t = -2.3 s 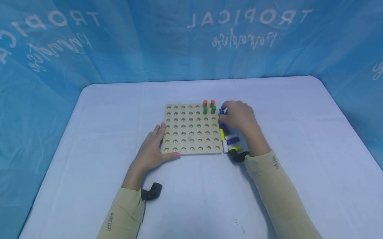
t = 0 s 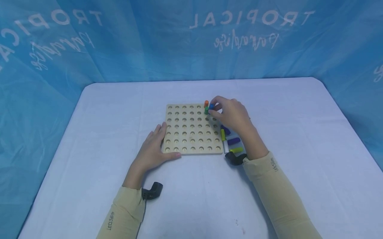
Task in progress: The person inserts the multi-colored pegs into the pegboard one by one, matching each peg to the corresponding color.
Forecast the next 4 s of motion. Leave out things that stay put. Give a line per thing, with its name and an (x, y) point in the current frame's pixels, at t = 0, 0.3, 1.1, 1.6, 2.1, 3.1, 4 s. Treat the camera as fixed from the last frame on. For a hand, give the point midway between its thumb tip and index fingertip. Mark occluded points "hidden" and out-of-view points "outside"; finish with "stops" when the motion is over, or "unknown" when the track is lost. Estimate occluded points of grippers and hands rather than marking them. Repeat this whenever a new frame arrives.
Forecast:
blue peg: (212, 107) (210, 109) (208, 114) (207, 115) (208, 114) (208, 118) (208, 118)
right hand: (211, 110) (209, 111) (208, 116) (208, 117) (208, 117) (215, 109) (234, 114)

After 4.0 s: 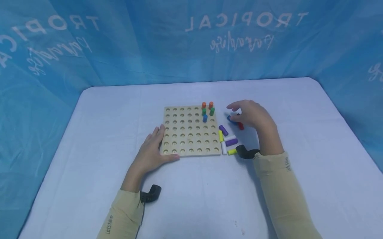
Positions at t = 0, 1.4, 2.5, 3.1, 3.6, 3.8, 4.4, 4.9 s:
blue peg: (230, 119) (227, 110) (218, 108) (215, 112) (214, 116) stops
right hand: (231, 115) (226, 113) (218, 109) (214, 114) (214, 118) (213, 118) (213, 120) (213, 121)

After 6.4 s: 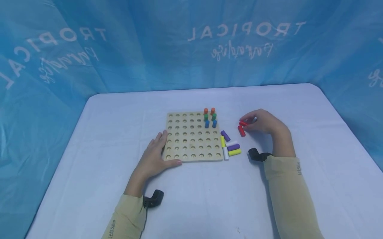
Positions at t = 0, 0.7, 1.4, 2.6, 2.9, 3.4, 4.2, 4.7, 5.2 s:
red peg: (244, 123) (234, 117) (218, 124) (207, 130) stops
right hand: (244, 126) (234, 120) (218, 127) (207, 134) (207, 135) (209, 131) (240, 121) (241, 127) (239, 129)

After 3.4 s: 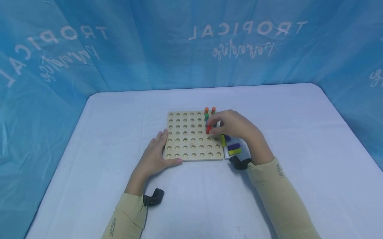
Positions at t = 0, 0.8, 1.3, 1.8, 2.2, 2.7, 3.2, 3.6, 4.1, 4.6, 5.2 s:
red peg: (242, 131) (242, 131) (242, 131) (241, 128) (241, 126) (242, 121) (240, 116) (233, 115) (222, 123) (219, 126) (217, 128)
right hand: (209, 131) (241, 120) (241, 127) (240, 128) (242, 128) (242, 125) (239, 118) (233, 118) (224, 125) (220, 128) (218, 130)

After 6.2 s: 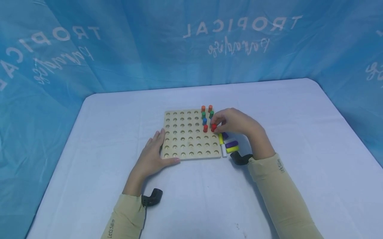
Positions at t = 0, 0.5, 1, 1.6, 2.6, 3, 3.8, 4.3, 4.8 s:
purple peg: (224, 135) (224, 135) (224, 135) (223, 131) (228, 128) (227, 124) (225, 118) (221, 118) (213, 129)
right hand: (214, 130) (223, 123) (224, 128) (221, 132) (227, 131) (226, 128) (224, 120) (221, 120) (214, 130)

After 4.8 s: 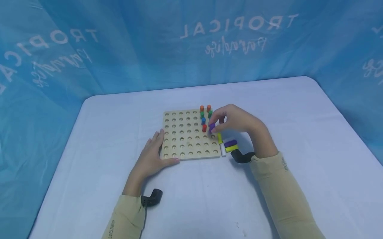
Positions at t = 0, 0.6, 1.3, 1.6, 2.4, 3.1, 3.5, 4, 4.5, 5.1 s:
purple peg: (211, 129) (207, 132) stops
right hand: (212, 129) (207, 134) (206, 136) (206, 137) (205, 138) (209, 133) (220, 129) (229, 134) (231, 144) (232, 145)

